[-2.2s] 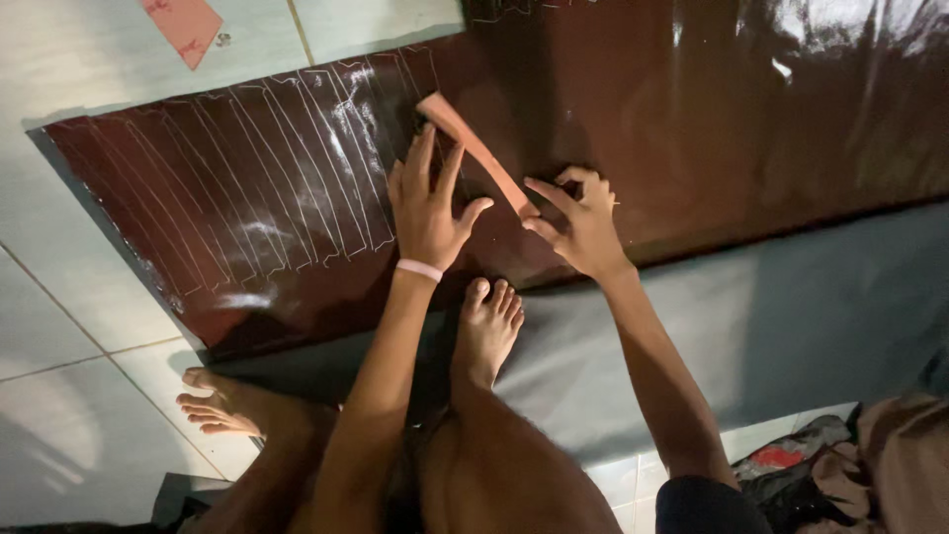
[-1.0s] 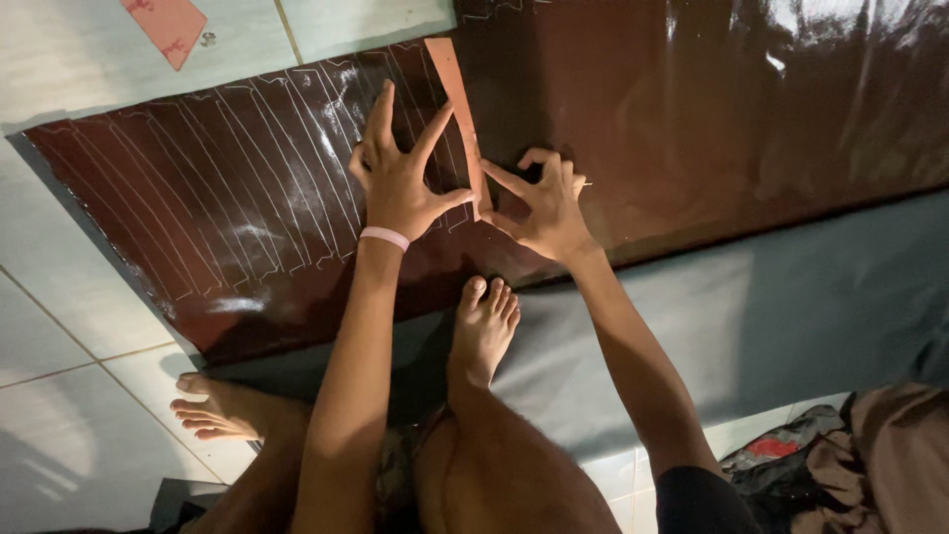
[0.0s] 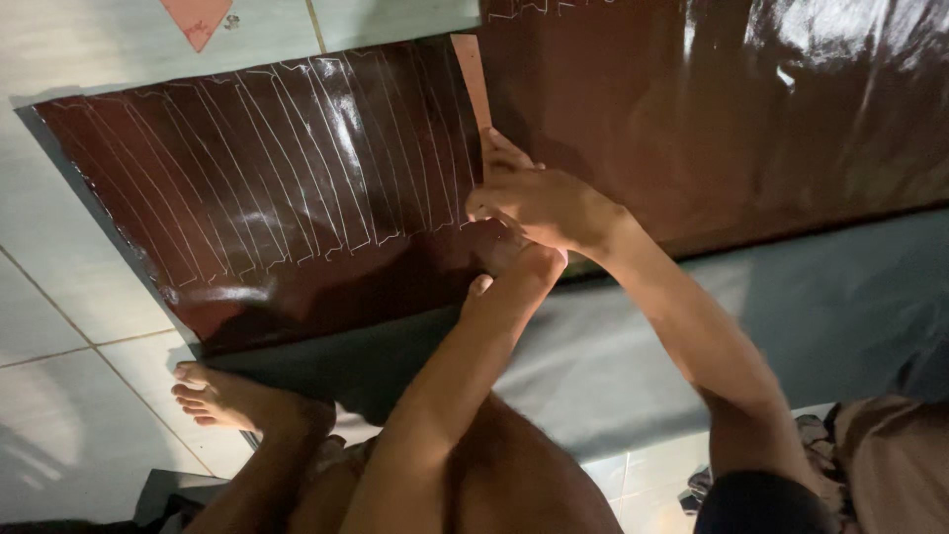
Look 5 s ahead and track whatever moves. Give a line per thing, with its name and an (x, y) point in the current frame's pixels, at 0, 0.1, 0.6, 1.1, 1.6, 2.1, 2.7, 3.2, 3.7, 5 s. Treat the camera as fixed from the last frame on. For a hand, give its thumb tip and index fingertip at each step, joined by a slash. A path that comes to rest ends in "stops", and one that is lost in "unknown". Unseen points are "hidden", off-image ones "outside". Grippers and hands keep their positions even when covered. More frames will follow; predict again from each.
narrow pink paper strip template: (483, 122) (479, 123) (484, 125) (479, 98) (486, 122) (486, 120) (394, 139) (526, 174) (498, 174) (450, 125)
left hand: (515, 207)/(518, 172) (514, 213)/(521, 176) (488, 201)/(520, 148) (494, 157)/(498, 132) (478, 199)/(477, 122) (482, 197)/(495, 118) (394, 179)/(369, 169) (498, 220)/(532, 192) (477, 278)/(457, 232) (448, 185)/(422, 98)
right hand: (492, 215)/(477, 215) (494, 216)/(474, 212) (532, 157)/(509, 148) (526, 48)/(493, 33) (540, 190)/(515, 164) (554, 233)/(525, 231) (667, 304)/(680, 294) (672, 341)/(689, 324) (650, 351)/(669, 336) (469, 213)/(468, 144)

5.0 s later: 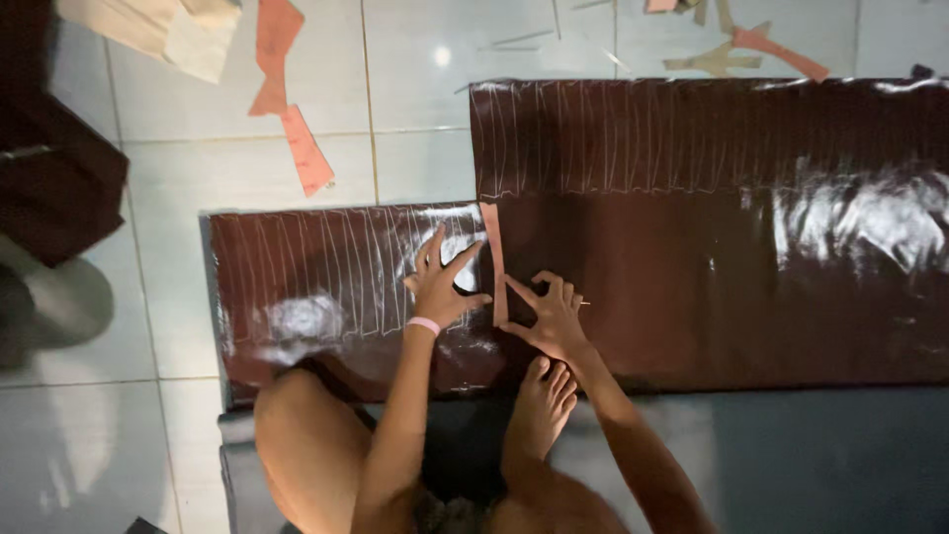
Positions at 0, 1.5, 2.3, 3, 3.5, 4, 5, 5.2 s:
narrow pink paper strip template: (497, 264) (495, 257) (487, 252) (488, 235) (492, 261) (491, 259) (526, 264) (526, 263)
thin marking pen: (584, 303) (585, 300) hidden hidden hidden hidden (631, 314) (620, 306)
left hand: (488, 304)/(480, 247) (490, 319)/(485, 249) (527, 310)/(523, 287) (505, 274)/(501, 263) (481, 302)/(482, 241) (492, 308)/(501, 254) (508, 274)/(522, 261) (510, 291)/(494, 253)
right hand: (501, 326)/(506, 278) (498, 326)/(503, 283) (488, 320)/(484, 318) (491, 193)/(485, 194) (516, 242)/(503, 221) (523, 347)/(507, 335) (572, 313)/(574, 293) (537, 332)/(545, 286)

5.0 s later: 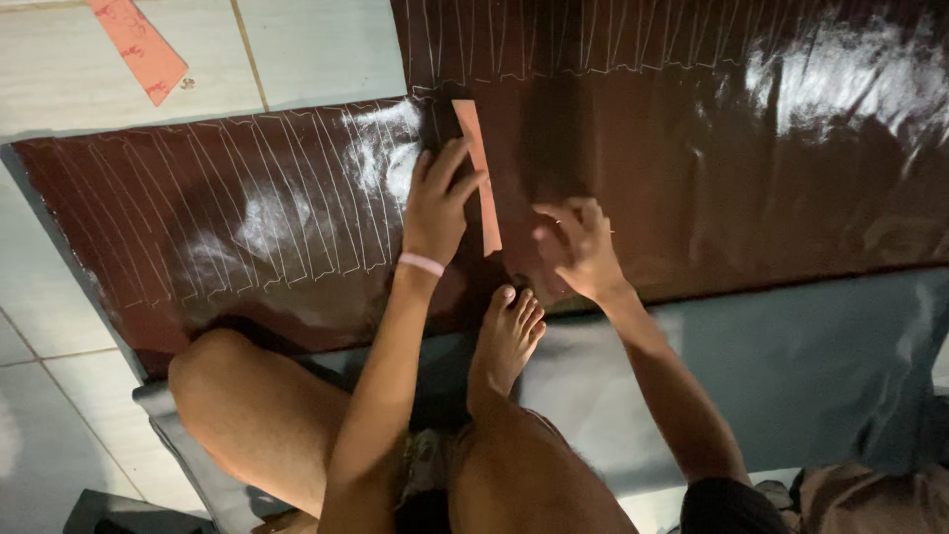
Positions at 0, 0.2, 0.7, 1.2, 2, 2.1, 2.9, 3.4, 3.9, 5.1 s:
narrow pink paper strip template: (483, 178) (483, 178) (468, 171) (463, 171) (448, 173) (448, 164) (455, 169) (457, 151) (466, 175) (477, 182)
thin marking pen: (609, 231) (597, 223) (576, 211) (573, 211) hidden hidden hidden hidden hidden hidden
left hand: (462, 192)/(478, 174) (466, 214)/(441, 167) (468, 234)/(452, 154) (466, 237)/(448, 151) (483, 218)/(473, 180) (493, 223)/(490, 186) (495, 205)/(488, 182) (477, 197)/(472, 179) (468, 241)/(454, 174) (243, 298)/(253, 258)
right hand: (541, 235)/(543, 210) (501, 259)/(508, 204) (480, 254)/(483, 203) (481, 254)/(478, 203) (467, 214)/(452, 203) (454, 251)/(443, 243) (473, 134)/(454, 138) (504, 102)/(480, 93) (517, 287)/(500, 270) (493, 290)/(514, 275)

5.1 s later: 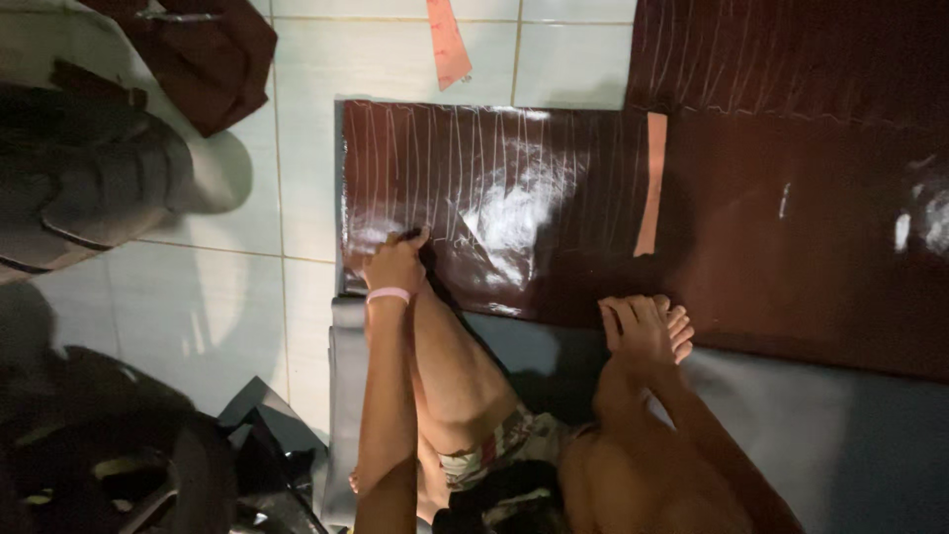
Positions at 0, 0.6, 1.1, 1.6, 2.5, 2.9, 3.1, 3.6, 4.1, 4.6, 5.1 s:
narrow pink paper strip template: (654, 184) (654, 184) (654, 184) (589, 187) outside stops
wide pink paper template with a slit: outside outside outside outside outside outside outside (714, 229) (687, 196) (652, 185) (657, 177)
tapered pink paper template with red markings: (448, 42) (448, 42) (448, 42) (448, 42) (448, 42) (426, 90) (383, 99) stops
thin marking pen: hidden hidden hidden (676, 253) (737, 272) (752, 274) (747, 269) (749, 276) (751, 284) (752, 265) (756, 257)
left hand: (411, 259)/(427, 231) (498, 257)/(507, 229) (582, 256)/(587, 241) (544, 237)/(542, 227) (397, 44)/outside (399, 47)/(380, 37) (379, 52)/(370, 40) (688, 288)/(669, 244) (560, 299)/(554, 284) (567, 238)/(569, 225) (632, 224)/(632, 169)
right hand: (613, 308)/(635, 301) (593, 300)/(607, 293) (597, 300)/(601, 292) (608, 234)/(625, 209) (664, 251)/(674, 231) (678, 256)/(692, 234) (677, 249)/(689, 232) (686, 286)/(705, 268) (652, 266)/(672, 225) (670, 256)/(675, 221) (658, 258)/(660, 239)

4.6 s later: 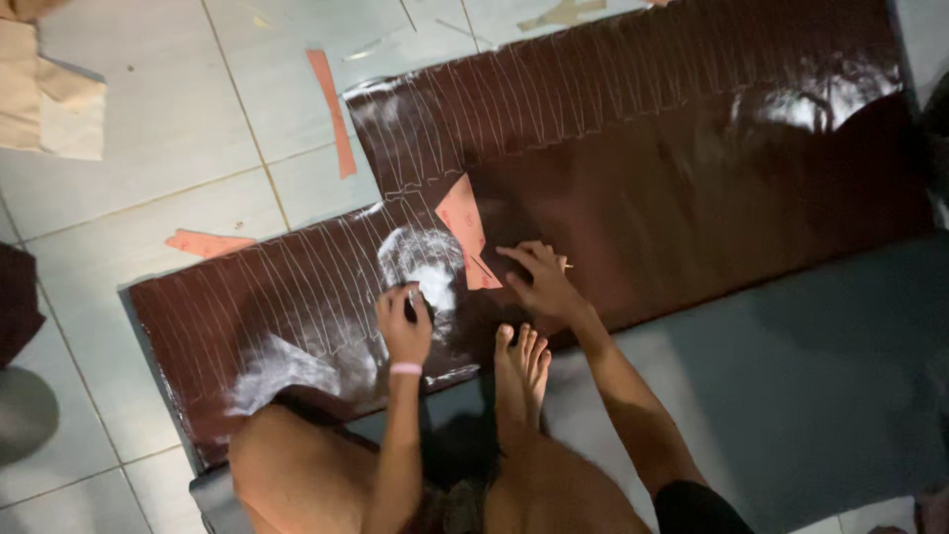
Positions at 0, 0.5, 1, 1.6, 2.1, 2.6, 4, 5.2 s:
left hand: (418, 298)/(416, 287) (466, 267)/(446, 223) (465, 271)/(447, 223) (463, 270)/(446, 222) (466, 278)/(445, 224) (485, 268)/(475, 254) (455, 275)/(473, 231) (456, 266)/(454, 226)
right hand: (507, 281)/(498, 252) (499, 286)/(495, 270) (499, 287)/(494, 270) (500, 286)/(492, 269) (499, 288)/(493, 273) (529, 202)/(528, 183) (434, 204)/(426, 202) (520, 309)/(500, 298)

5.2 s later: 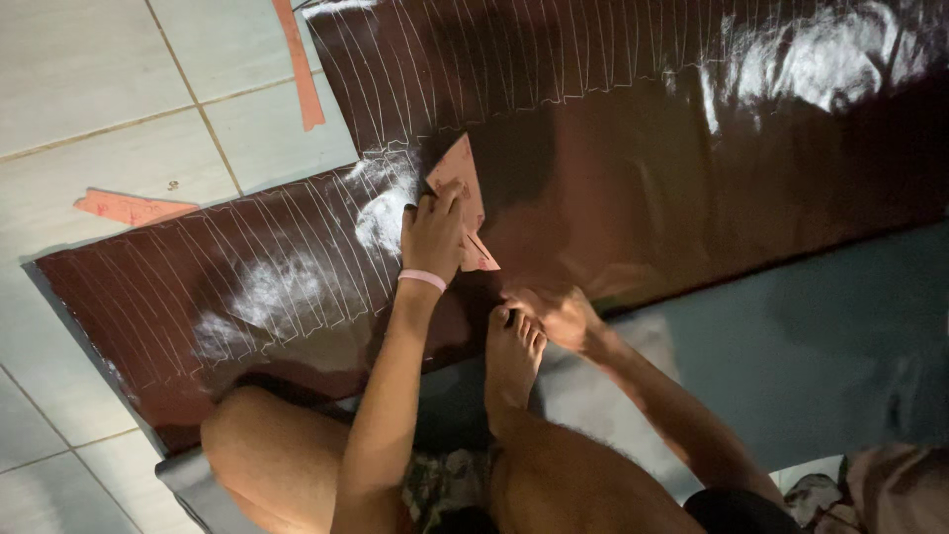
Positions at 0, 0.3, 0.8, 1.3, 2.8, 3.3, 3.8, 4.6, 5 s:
wide pink paper template with a slit: (464, 199) (468, 202) (466, 201) (464, 201) (456, 232) (493, 217) (496, 202) stops
left hand: (455, 249)/(454, 202) (455, 250)/(458, 199) (453, 240)/(456, 209) (451, 242)/(452, 202) (452, 242)/(466, 220) (490, 208)/(478, 184) (496, 251)/(484, 187) (498, 249)/(488, 180) (497, 250)/(488, 180)
right hand: (530, 302)/(509, 292) (534, 307)/(515, 290) (519, 283)/(509, 274) (505, 297)/(491, 290) (580, 262)/(571, 257) (588, 260)/(580, 257) (517, 262)/(524, 217) (511, 259)/(523, 216) (509, 260)/(522, 216)

